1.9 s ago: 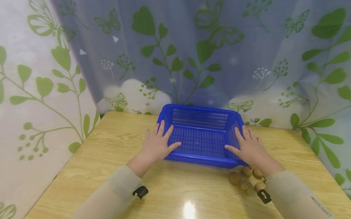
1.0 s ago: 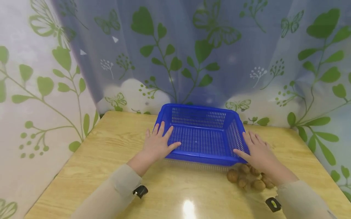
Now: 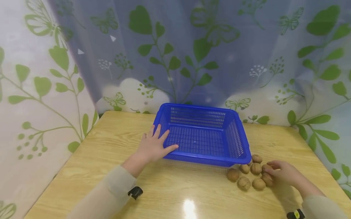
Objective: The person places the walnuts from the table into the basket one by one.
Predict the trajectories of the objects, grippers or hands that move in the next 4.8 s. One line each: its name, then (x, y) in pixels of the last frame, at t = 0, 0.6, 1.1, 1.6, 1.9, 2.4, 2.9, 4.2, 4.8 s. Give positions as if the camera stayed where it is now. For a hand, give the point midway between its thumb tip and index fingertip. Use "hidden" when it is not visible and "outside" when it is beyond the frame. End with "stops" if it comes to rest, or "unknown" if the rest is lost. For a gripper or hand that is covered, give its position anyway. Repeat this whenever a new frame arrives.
small light brown walnut: (267, 168) (270, 161) (266, 152) (261, 145) (255, 142) (242, 137) (226, 130) (189, 117) (181, 119)
right hand: (261, 162) (264, 157) (260, 148) (255, 141) (249, 138) (237, 134) (222, 128) (188, 117) (183, 117)

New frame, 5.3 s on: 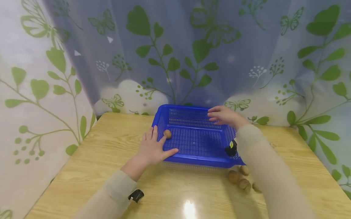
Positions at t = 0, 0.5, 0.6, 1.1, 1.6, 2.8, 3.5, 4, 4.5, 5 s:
small oval walnut: (257, 160) (257, 160) (257, 160) (257, 160) (257, 160) (259, 160) (268, 154) (260, 142) (241, 131) (217, 120)
right hand: (207, 113) (232, 120) (236, 123) (251, 140) (253, 153) (255, 157) (264, 150) (257, 139) (238, 129) (215, 119)

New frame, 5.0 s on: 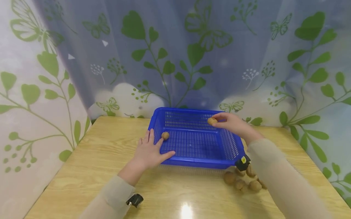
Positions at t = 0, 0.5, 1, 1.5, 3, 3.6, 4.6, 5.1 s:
small oval walnut: (212, 122) (193, 119) (180, 123) (171, 132) stops
dark brown walnut: (264, 181) (264, 181) (264, 181) (264, 181) (264, 181) (264, 181) (267, 176) (271, 158)
right hand: (210, 121) (192, 119) (180, 122) (181, 120) (243, 143) (260, 170) (261, 170) (265, 153)

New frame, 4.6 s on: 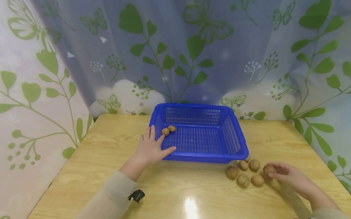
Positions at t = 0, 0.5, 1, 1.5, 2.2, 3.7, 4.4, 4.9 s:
dark brown walnut: (269, 171) (274, 153) (266, 144) (248, 135) (211, 118) (181, 127) stops
right hand: (264, 165) (268, 148) (260, 138) (242, 132) (207, 117) (186, 113) (206, 110) (227, 121)

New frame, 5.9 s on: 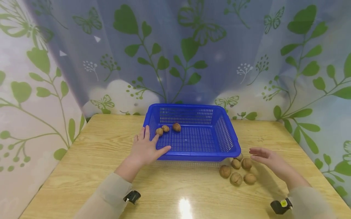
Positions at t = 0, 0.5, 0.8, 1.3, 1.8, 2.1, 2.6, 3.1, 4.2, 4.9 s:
round tan walnut: (247, 164) (246, 164) (247, 164) (247, 163) (251, 159) (252, 149) (247, 140) (231, 129) (193, 110) (189, 115)
right hand: (247, 150) (244, 158) (243, 158) (242, 159) (247, 154) (248, 144) (244, 136) (228, 127) (190, 110) (188, 114)

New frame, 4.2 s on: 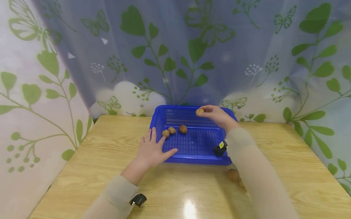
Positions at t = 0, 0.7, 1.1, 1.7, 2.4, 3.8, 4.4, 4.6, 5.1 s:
round tan walnut: (200, 112) (195, 116) (193, 129) stops
right hand: (197, 112) (194, 115) (196, 112) (213, 107) (228, 120) (254, 157) (254, 171) (253, 174) (253, 176)

